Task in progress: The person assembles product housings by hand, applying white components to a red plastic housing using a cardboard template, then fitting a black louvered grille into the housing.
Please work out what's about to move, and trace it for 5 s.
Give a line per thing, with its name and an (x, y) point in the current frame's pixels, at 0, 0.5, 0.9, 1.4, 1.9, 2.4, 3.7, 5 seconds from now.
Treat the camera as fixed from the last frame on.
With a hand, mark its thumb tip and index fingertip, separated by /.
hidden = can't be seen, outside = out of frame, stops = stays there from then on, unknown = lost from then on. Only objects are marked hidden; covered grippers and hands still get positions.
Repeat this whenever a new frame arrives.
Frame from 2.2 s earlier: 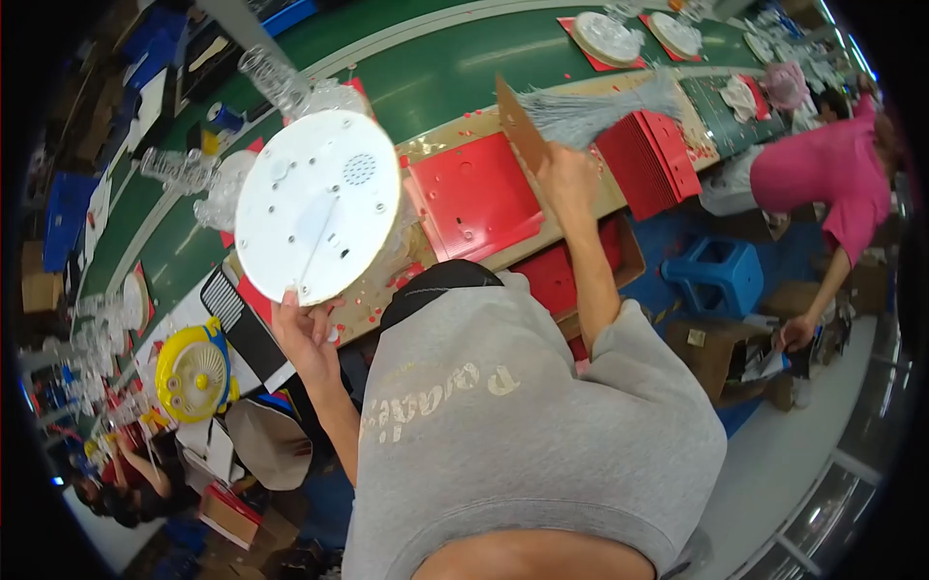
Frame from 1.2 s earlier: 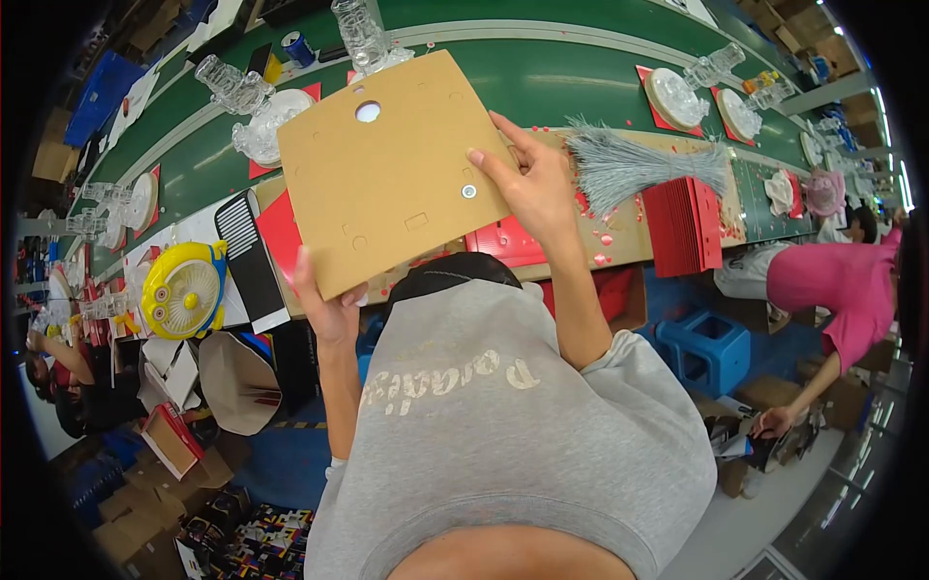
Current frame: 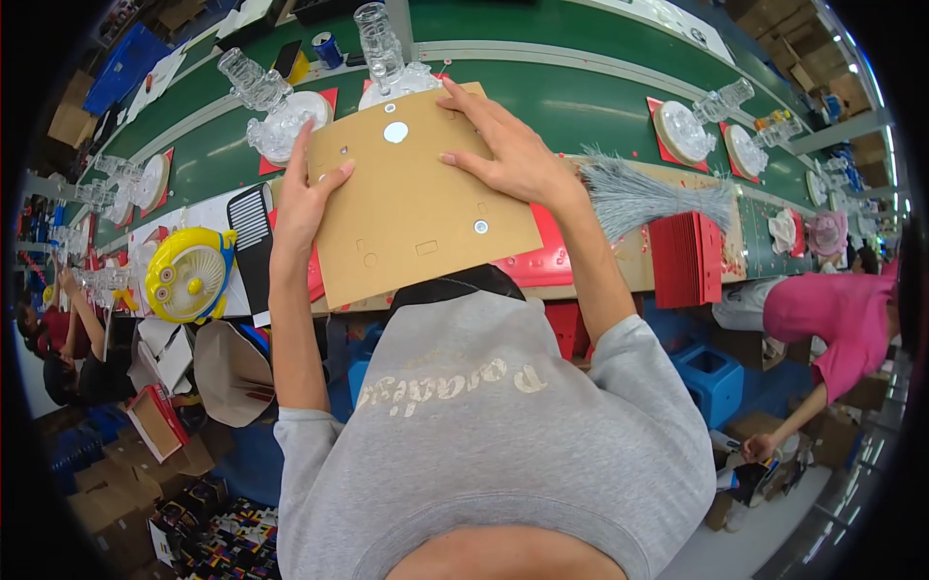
brown cardboard sheet with holes: (418, 193) (416, 195) (422, 185) (417, 169) (419, 163) (419, 161) (415, 173) (443, 171)
left hand: (351, 165)/(325, 125) (334, 136)/(332, 121) (360, 227)/(347, 164) (386, 258)/(380, 177) (432, 251)/(435, 173) (428, 258)/(433, 168) (334, 197)/(326, 148) (467, 260)/(469, 170)
right hand: (449, 156)/(449, 76) (448, 166)/(456, 80) (455, 156)/(457, 89) (483, 225)/(466, 183) (449, 246)/(431, 219) (476, 179)/(468, 158) (470, 180)/(452, 149) (598, 199)/(598, 195)

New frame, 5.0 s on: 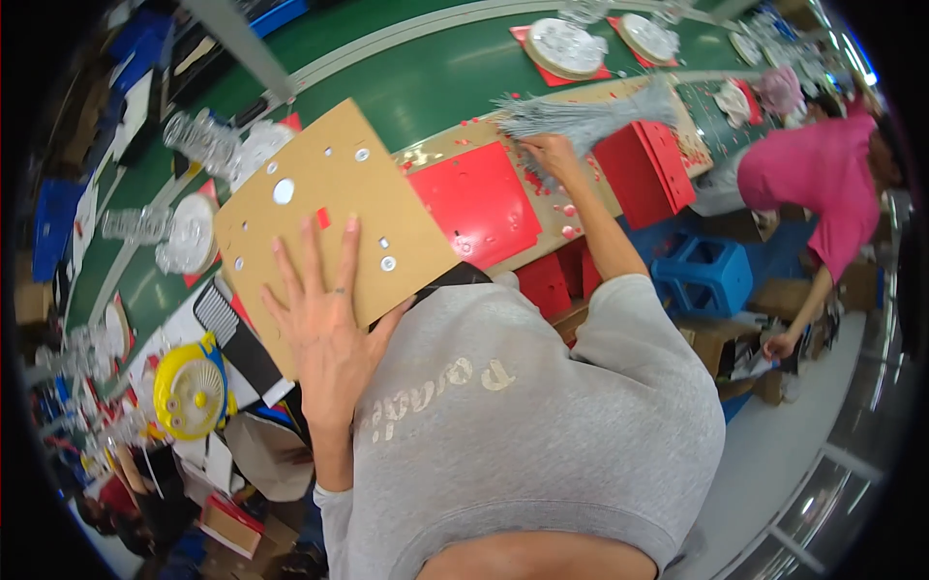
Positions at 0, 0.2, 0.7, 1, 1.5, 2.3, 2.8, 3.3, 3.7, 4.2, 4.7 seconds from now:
brown cardboard sheet with holes: (328, 232) (324, 235) (333, 232) (328, 234) (327, 232) (328, 234) (329, 235) (316, 240) (318, 248) (326, 227) (325, 250)
thin silver wire tie: hidden (542, 131) (406, 192) (407, 226) (406, 233) (405, 236) (393, 248) (378, 248) (377, 256) (365, 259) (341, 303)
left hand: (395, 303)/(349, 221) (406, 305)/(352, 221) (402, 310)/(383, 245) (401, 313)/(387, 251) (398, 314)/(387, 254) (401, 312)/(390, 258) (402, 313)/(392, 264) (385, 308)/(341, 265) (367, 270)/(353, 263) (316, 299)/(303, 303) (290, 316)/(244, 271)
right hand: (523, 149)/(521, 144) (528, 131)/(525, 125) (438, 173)/(411, 171) (452, 215)/(411, 221) (450, 225)/(408, 227) (445, 234)/(403, 237) (438, 244)/(408, 240) (438, 238)/(405, 229) (410, 292)/(373, 242) (433, 281)/(386, 221) (372, 294)/(330, 301)

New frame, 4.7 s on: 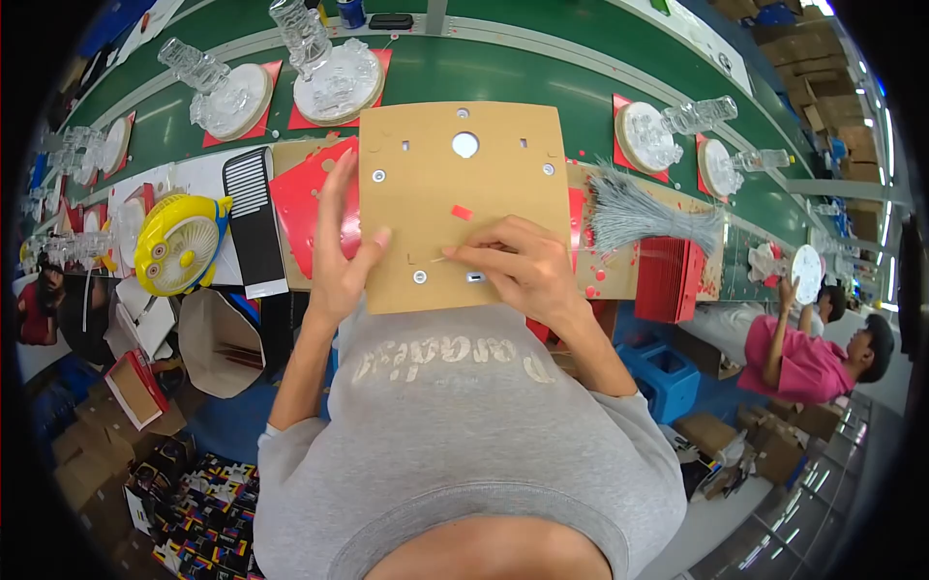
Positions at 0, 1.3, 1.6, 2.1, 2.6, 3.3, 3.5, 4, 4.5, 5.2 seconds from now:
thin silver wire tie: (453, 257) (553, 262) (558, 262) (558, 258) (550, 257) (564, 248) (567, 250) (569, 253) stops
left hand: (391, 240)/(365, 170) (393, 279)/(373, 193) (396, 279)/(377, 191) (399, 274)/(378, 192) (393, 285)/(374, 192) (395, 276)/(379, 190) (403, 273)/(399, 256) (408, 268)/(398, 259) (401, 255)/(398, 255) (409, 218)/(405, 215)
right hand: (480, 264)/(451, 251) (462, 297)/(424, 269) (467, 297)/(432, 266) (463, 297)/(430, 266) (458, 294)/(424, 265) (470, 268)/(450, 251) (467, 270)/(453, 256) (472, 274)/(448, 261) (464, 280)/(438, 263) (467, 280)/(433, 268)

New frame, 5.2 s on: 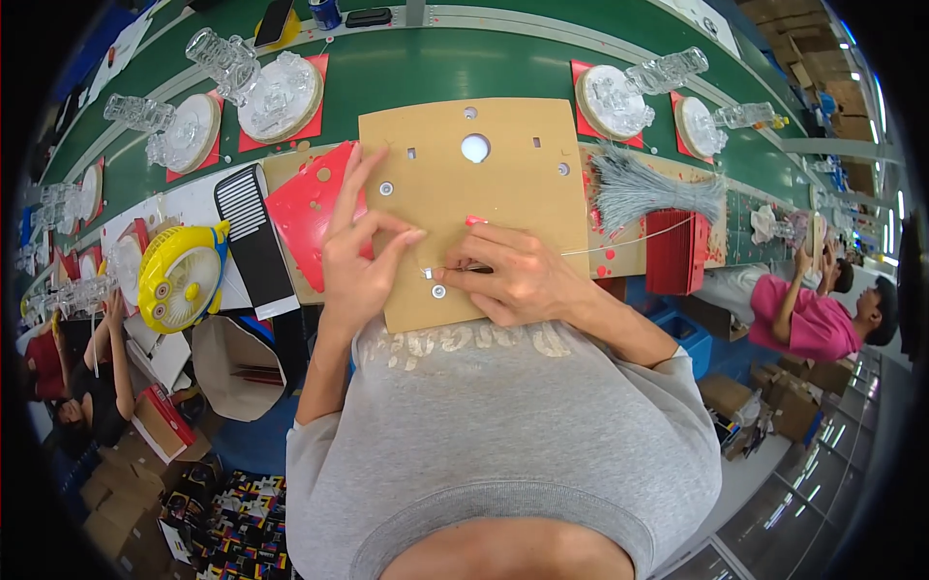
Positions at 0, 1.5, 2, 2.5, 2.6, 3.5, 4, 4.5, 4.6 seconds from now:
brown cardboard sheet with holes: (473, 210) (481, 219) (483, 225) (484, 225) (484, 225) (486, 219) stops
thin silver wire tie: (569, 252) (583, 259) (585, 276) (588, 275) (589, 275) (590, 269) stops
left hand: (407, 230)/(403, 228) (486, 242)/(529, 189) (493, 248)/(545, 203) (500, 249)/(536, 193) (499, 250)/(535, 192) (495, 245)/(532, 177) (494, 246)/(534, 177) (500, 247)/(535, 174) (504, 247)/(535, 174)
right hand: (474, 284)/(440, 279) (686, 83)/(670, 59) (586, 190)/(568, 177) (578, 190)/(551, 174) (580, 190)/(550, 175) (581, 191)/(558, 172) (570, 199)/(553, 171) (585, 193)/(570, 174) (584, 195)/(568, 176)

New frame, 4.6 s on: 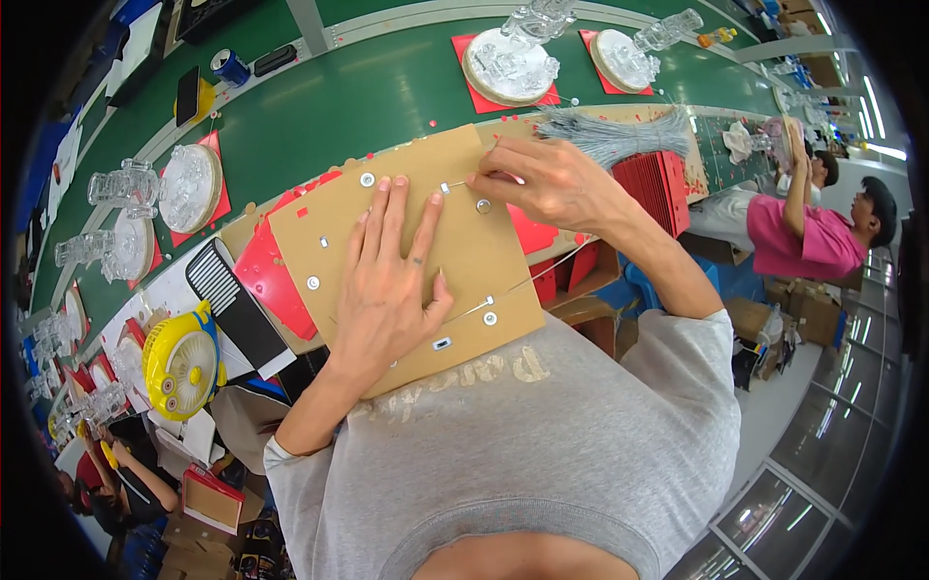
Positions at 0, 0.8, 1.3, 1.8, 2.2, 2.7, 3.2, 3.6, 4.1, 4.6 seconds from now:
brown cardboard sheet with holes: (404, 257) (419, 248) (420, 243) (429, 241) (432, 244) (440, 244) (445, 242) (457, 240) (459, 234) (463, 234)
thin silver wire tie: (534, 277) (533, 270) (533, 265) (539, 263) (541, 266) (545, 269) (549, 267) (564, 255) (562, 255) (556, 257)
left hand: (431, 277)/(437, 194) (444, 266)/(445, 189) (442, 261)/(448, 188) (451, 258)/(458, 185) (454, 259)/(456, 184) (458, 260)/(471, 186) (465, 256)/(473, 185) (457, 255)/(472, 185) (470, 248)/(479, 165) (488, 175)/(473, 171)
right hand: (504, 195)/(479, 180) (503, 189)/(491, 173) (501, 189)/(490, 171) (504, 192)/(490, 175) (530, 186)/(509, 171) (526, 192)/(503, 176) (523, 194)/(504, 175) (513, 193)/(508, 179) (530, 183)/(517, 168) (525, 204)/(521, 182)

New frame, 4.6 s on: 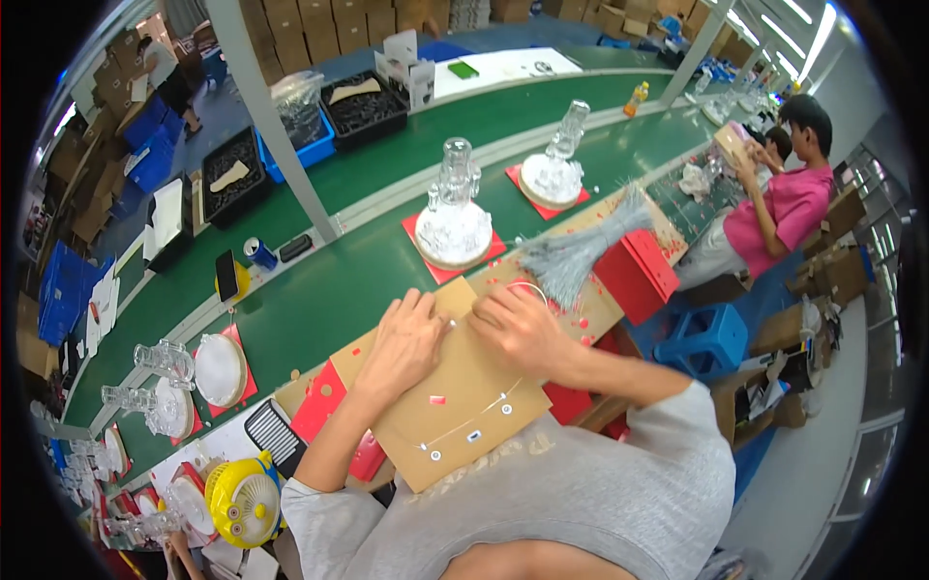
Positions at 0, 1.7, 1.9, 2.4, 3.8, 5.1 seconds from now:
brown cardboard sheet with holes: (440, 380) (429, 392) (428, 394) (428, 395) (428, 398) (417, 392)
thin silver wire tie: (523, 377) (471, 340) (478, 336) (479, 343) (485, 347) (476, 355)
left hand: (448, 328)/(436, 327) (376, 375)/(351, 332) (378, 376)/(356, 336) (379, 377)/(361, 336) (380, 383)/(356, 336) (346, 377)/(348, 380)
right hand: (483, 342)/(473, 326) (390, 382)/(376, 377) (419, 376)/(402, 364) (422, 384)/(393, 368) (418, 373)/(392, 369) (471, 385)/(478, 357)

